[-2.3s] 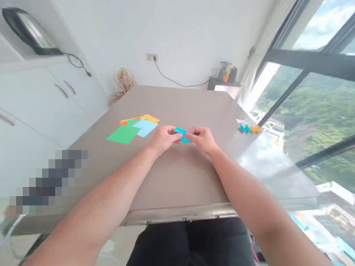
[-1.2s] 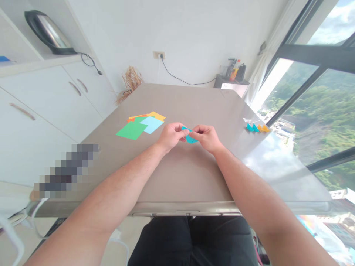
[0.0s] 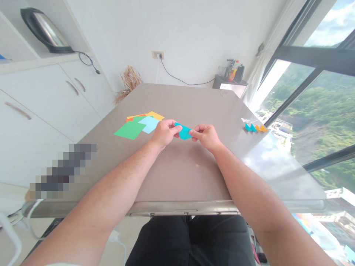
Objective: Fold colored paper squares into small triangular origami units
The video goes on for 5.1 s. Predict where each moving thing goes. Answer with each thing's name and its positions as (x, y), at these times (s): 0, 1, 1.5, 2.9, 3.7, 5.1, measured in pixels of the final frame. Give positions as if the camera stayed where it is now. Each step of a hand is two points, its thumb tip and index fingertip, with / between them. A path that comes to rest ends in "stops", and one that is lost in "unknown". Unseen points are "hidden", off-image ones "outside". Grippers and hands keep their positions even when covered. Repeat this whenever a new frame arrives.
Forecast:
teal folded origami paper: (184, 132) (188, 123) (186, 130) (184, 129) (188, 131) (187, 133)
left hand: (183, 127)/(180, 129) (189, 130)/(189, 128) (183, 127)/(180, 125) (175, 126)/(174, 123) (185, 128)/(183, 127) (189, 129)/(186, 130)
right hand: (188, 132)/(192, 136) (189, 126)/(190, 126) (192, 130)/(189, 128) (196, 132)/(193, 131) (189, 127)/(189, 128) (189, 131)/(189, 133)

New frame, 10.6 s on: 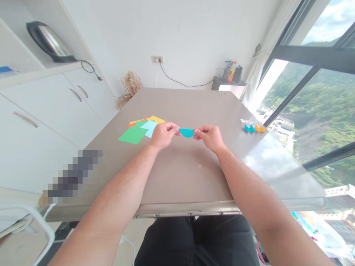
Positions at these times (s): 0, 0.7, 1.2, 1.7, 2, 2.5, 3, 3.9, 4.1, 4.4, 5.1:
teal folded origami paper: (187, 133) (185, 125) (186, 130) (190, 131) (195, 134) (193, 137) (193, 137) (188, 129) (187, 130) (188, 131) (187, 137)
left hand: (179, 128)/(180, 130) (185, 126)/(186, 127) (190, 132)/(187, 126) (190, 133)/(189, 127) (194, 139)/(194, 130) (191, 130)/(191, 132) (192, 132)/(188, 135) (186, 128)/(179, 125) (187, 130)/(184, 120) (192, 133)/(187, 131) (189, 130)/(187, 134)
right hand: (193, 131)/(193, 133) (192, 133)/(191, 133) (186, 136)/(188, 137) (191, 135)/(189, 132) (194, 136)/(193, 134) (193, 136)/(191, 135) (191, 137)/(193, 137) (188, 133)/(191, 131) (191, 132)/(192, 129) (190, 131)/(192, 129) (191, 134)/(187, 134)

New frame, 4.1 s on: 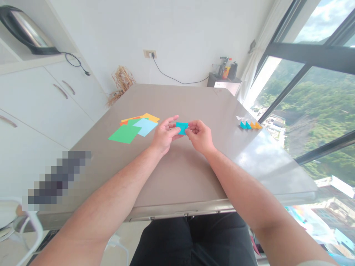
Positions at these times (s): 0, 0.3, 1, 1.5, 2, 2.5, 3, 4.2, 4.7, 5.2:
teal folded origami paper: (182, 128) (183, 129) (183, 136) (184, 127) (186, 128) (186, 130) (186, 130) (187, 130) stops
left hand: (182, 129)/(179, 118) (187, 132)/(182, 129) (184, 128)/(182, 132) (184, 131)/(184, 132) (186, 135)/(186, 135) stops

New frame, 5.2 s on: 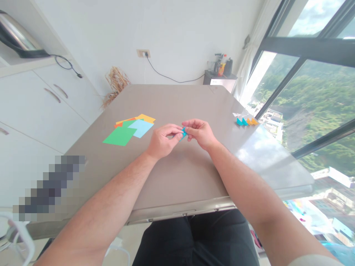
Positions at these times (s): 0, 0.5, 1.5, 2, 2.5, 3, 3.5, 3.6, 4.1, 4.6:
left hand: (184, 135)/(183, 135) (181, 129)/(179, 134) (178, 135)/(177, 138) (179, 133)/(176, 137) (178, 132)/(176, 135) (178, 135)/(176, 137) (178, 132)/(178, 133) (178, 132)/(178, 133) (179, 133)/(180, 135) (179, 133)/(179, 136)
right hand: (184, 129)/(183, 125) (185, 128)/(184, 125) (185, 135)/(188, 140) (184, 132)/(189, 138) (184, 131)/(188, 135) (182, 131)/(186, 134) stops

